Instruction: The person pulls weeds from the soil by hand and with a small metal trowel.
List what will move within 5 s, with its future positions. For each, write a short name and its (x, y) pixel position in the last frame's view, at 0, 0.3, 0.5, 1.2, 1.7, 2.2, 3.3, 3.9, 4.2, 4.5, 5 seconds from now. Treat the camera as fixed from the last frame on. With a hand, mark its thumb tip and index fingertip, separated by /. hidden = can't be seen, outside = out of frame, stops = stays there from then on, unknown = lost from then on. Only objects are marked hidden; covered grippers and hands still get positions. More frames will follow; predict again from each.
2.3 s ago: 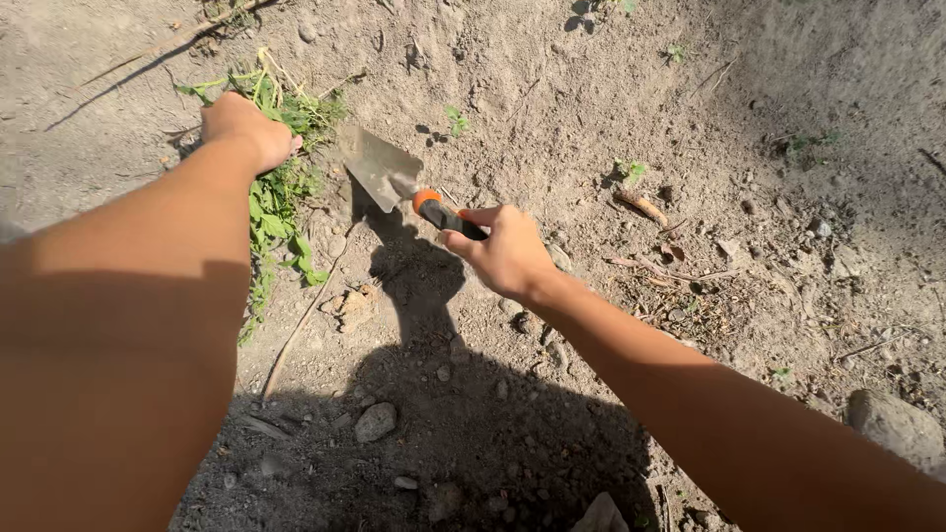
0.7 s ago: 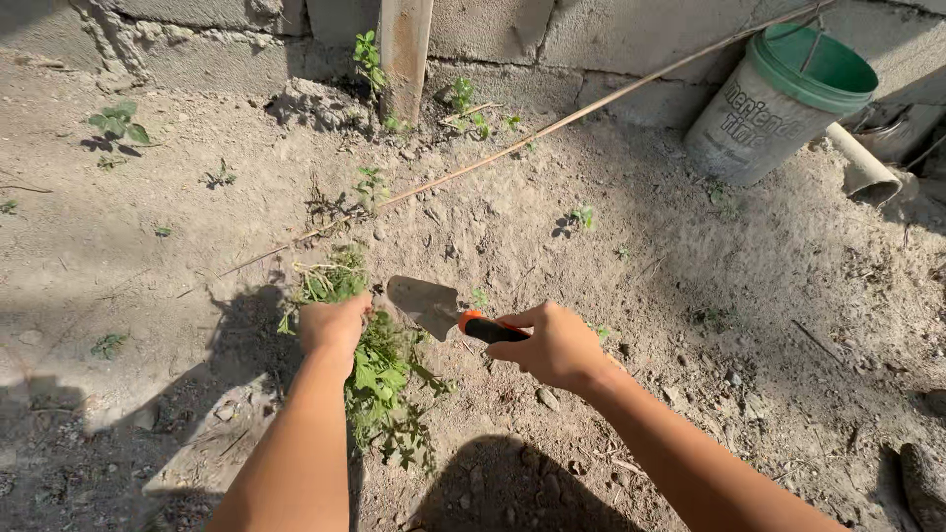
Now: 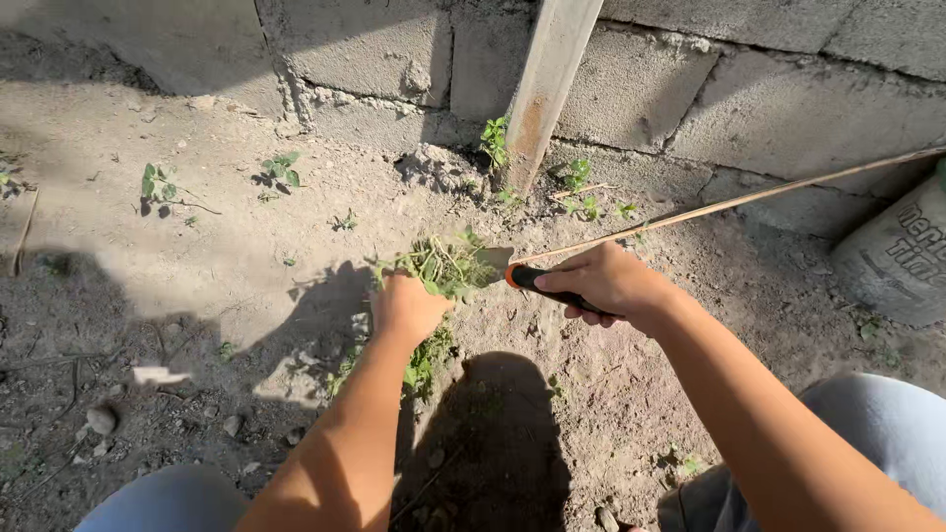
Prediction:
metal trowel with black and orange handle: (510, 272) (573, 232) (575, 245) (621, 254) (566, 287) (534, 304) (508, 232) (554, 236) (673, 239) (666, 226) (542, 230)
bunch of green leafy weeds: (426, 303) (438, 301) (411, 292) (401, 284) (409, 287) (393, 240) (430, 182) (434, 203) (454, 208) (437, 209) (465, 204)
left hand: (451, 298)/(428, 310) (469, 305)/(462, 292) (462, 290)/(457, 275) (432, 272)/(401, 267) (437, 258)/(407, 258) (430, 212)/(393, 213) (434, 163)/(417, 147) (470, 169)/(453, 175) (509, 200)/(500, 193) (497, 194)/(475, 178) (477, 196)/(454, 167)
right hand: (541, 283)/(542, 286) (607, 240)/(602, 249) (614, 256)/(612, 263) (681, 257)/(679, 256) (615, 298)/(608, 288) (568, 324)/(563, 307) (523, 250)/(523, 244) (589, 260)/(591, 235) (734, 255)/(731, 244) (724, 244)/(726, 232) (578, 237)/(580, 242)

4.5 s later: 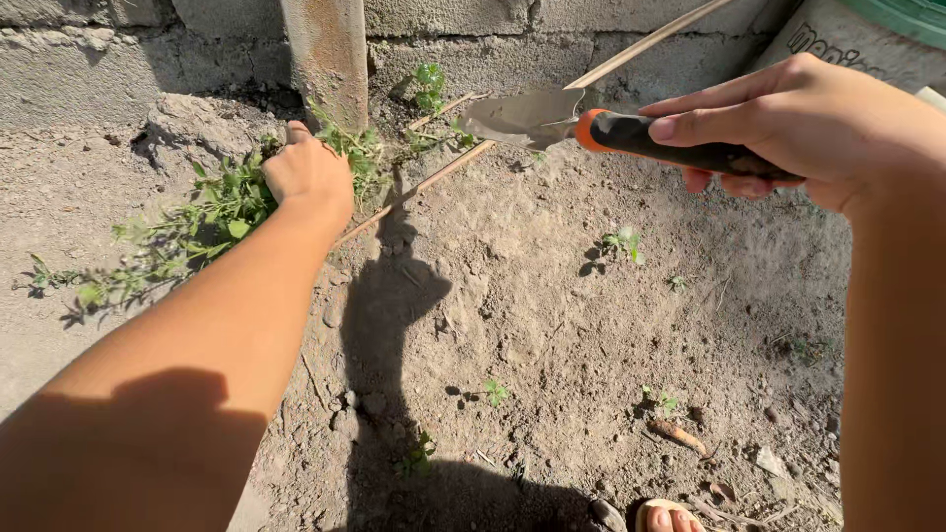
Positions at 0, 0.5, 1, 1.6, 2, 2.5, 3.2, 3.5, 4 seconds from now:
metal trowel with black and orange handle: (576, 129) (405, 189) (480, 168) (551, 170) (503, 129) (471, 158) (548, 102) (559, 145) (244, 216)
bunch of green leafy weeds: (254, 199) (293, 180) (263, 200) (333, 180) (351, 154) (402, 152) (395, 131) (376, 143) outside
left hand: (334, 152)/(294, 137) (305, 163)/(253, 129) (285, 138)/(264, 141) (355, 111)/(331, 121) (363, 87)/(325, 70) (412, 103)/(372, 84) (426, 40)/(402, 40) (397, 73)/(370, 59) outside
right hand: (666, 130)/(657, 113) (460, 183)/(465, 188) (530, 192)/(529, 162) (610, 165)/(607, 161) (571, 101)/(580, 129) (485, 185)/(494, 171) (587, 118)/(585, 99) (604, 134)/(599, 127) (320, 180)/(314, 183)

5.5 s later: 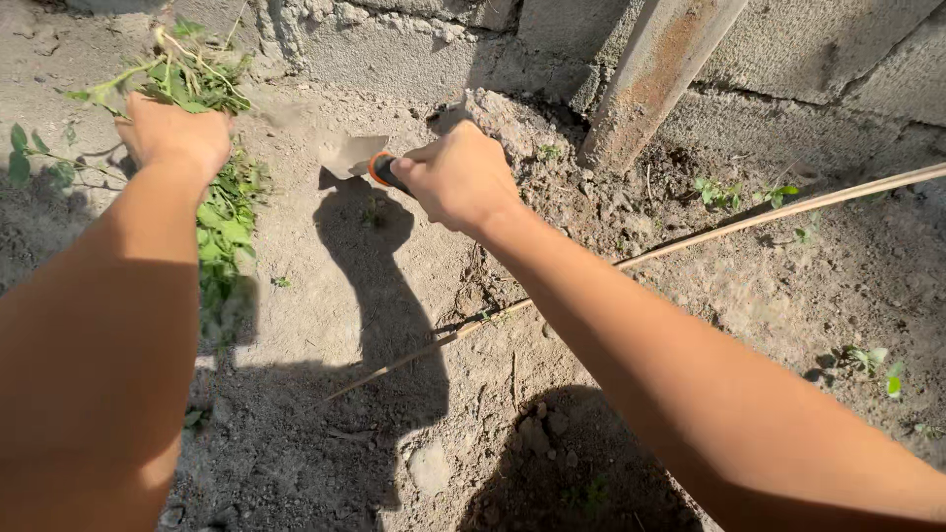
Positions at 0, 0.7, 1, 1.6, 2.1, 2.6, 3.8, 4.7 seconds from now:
metal trowel with black and orange handle: (372, 166) (281, 177) (202, 180) (248, 199) (187, 200) outside outside outside
bunch of green leafy weeds: (222, 177) (150, 233) (153, 237) (111, 282) (15, 322) outside outside outside
left hand: (227, 124)/(153, 117) (173, 231)/(141, 207) (166, 221)/(135, 198) (130, 234)/(31, 238) (44, 254)/outside outside outside outside
right hand: (403, 172)/(413, 181) (335, 219)/(339, 188) (267, 189)/(294, 181) (307, 251)/(299, 210) (224, 200)/(245, 178) outside outside outside

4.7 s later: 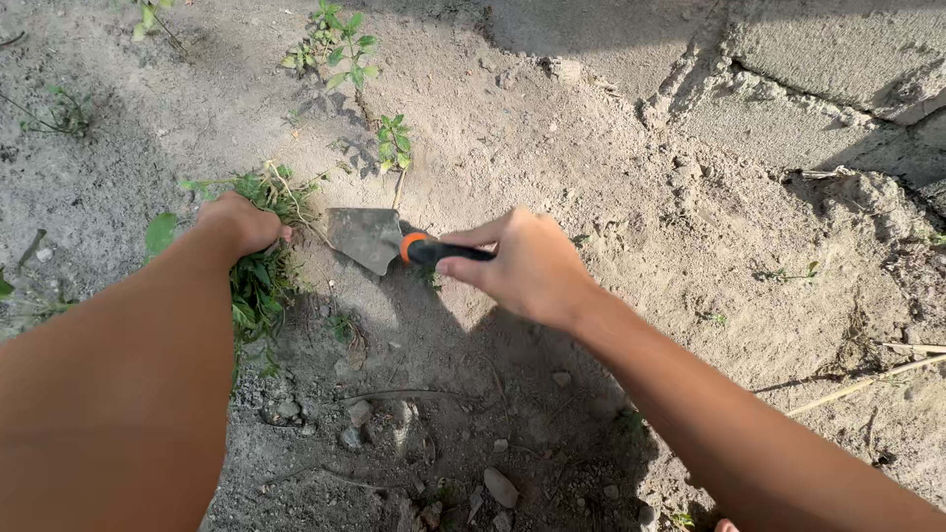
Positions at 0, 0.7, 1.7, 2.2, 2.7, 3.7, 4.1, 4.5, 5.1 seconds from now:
metal trowel with black and orange handle: (402, 245) (400, 277) (375, 275) (415, 247) (538, 218) (456, 211) (503, 202) (517, 214) (458, 150)
bunch of green leafy weeds: (266, 259) (270, 261) (207, 256) (255, 240) (357, 151) (315, 160) (285, 132) (318, 104) (305, 133)
left hand: (292, 232)/(240, 219) (286, 231)/(236, 211) (211, 221)/(179, 224) (283, 200)/(206, 185) (404, 161)/(361, 108) (350, 107)/(307, 114) (342, 88)/(275, 93) (333, 110)/(332, 58) (347, 102)/(278, 56)
right hand: (447, 270)/(445, 241) (439, 326)/(437, 293) (415, 323)/(410, 280) (456, 295)/(456, 254) (611, 243)/(597, 220) (479, 251)/(486, 225) (540, 266)/(541, 222) (563, 255)/(561, 223) (494, 192)/(495, 165)

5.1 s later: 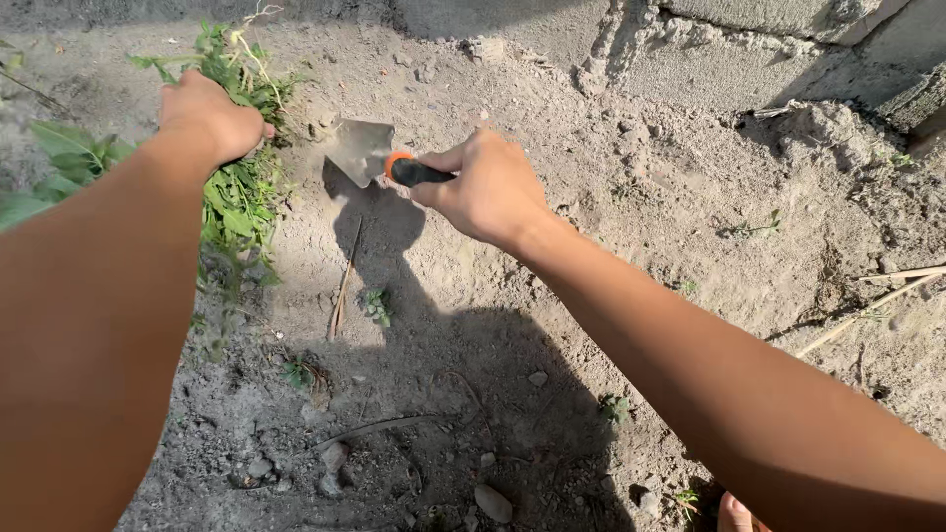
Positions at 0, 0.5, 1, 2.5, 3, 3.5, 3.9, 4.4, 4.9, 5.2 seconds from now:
metal trowel with black and orange handle: (387, 163) (377, 158) (374, 149) (149, 79) (144, 90) (128, 103) (109, 104) (149, 131) (167, 165) (182, 151)
bunch of green leafy weeds: (239, 170) (244, 180) (117, 175) outside (46, 186) (76, 169) (97, 177) (81, 197) outside (86, 139)
left hand: (275, 129)/(190, 94) (265, 124)/(184, 104) (164, 138)/(88, 114) (77, 202)/(72, 183) (107, 171)/(99, 148) (111, 138)/(79, 115) (112, 131)/(55, 96) (95, 146)/(31, 121) (10, 87)/outside (127, 82)/(65, 75)
right hand: (436, 200)/(433, 170) (420, 162)/(425, 144) (420, 205)/(417, 157) (196, 79)/(197, 67) (191, 88)/(204, 81) (169, 88)/(196, 82) (164, 87)/(190, 96) (207, 165)/(212, 136) (205, 206)/(217, 173) (242, 199)/(237, 156)

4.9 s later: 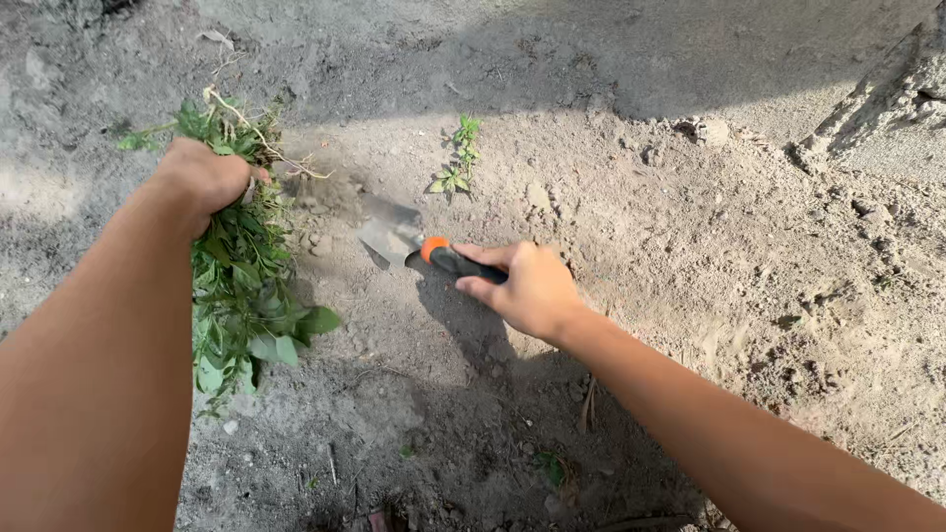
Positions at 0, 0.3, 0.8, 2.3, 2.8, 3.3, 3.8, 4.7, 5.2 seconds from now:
metal trowel with black and orange handle: (423, 245) (459, 239) (682, 210) (540, 140) (622, 128) (546, 190) (548, 181) (442, 241) (435, 224)
bunch of green leafy weeds: (244, 244) (324, 212) (409, 189) (399, 137) (404, 178) (389, 193) (328, 181) (225, 330) (99, 342)
left hand: (270, 167)/(228, 182) (372, 162)/(310, 153) (464, 191)/(441, 148) (410, 75)/(355, 56) (437, 124)/(405, 113) (448, 156)/(412, 122) (324, 79)/(311, 83) (253, 324)/(216, 303) (118, 282)/(62, 290)
right hand: (461, 287)/(459, 252) (515, 287)/(504, 243) (797, 220)/(779, 204) (579, 185)/(581, 152) (712, 127)/(708, 111) (585, 212)/(583, 198) (594, 231)/(596, 186) (493, 268)/(493, 240) (486, 251)/(487, 224)

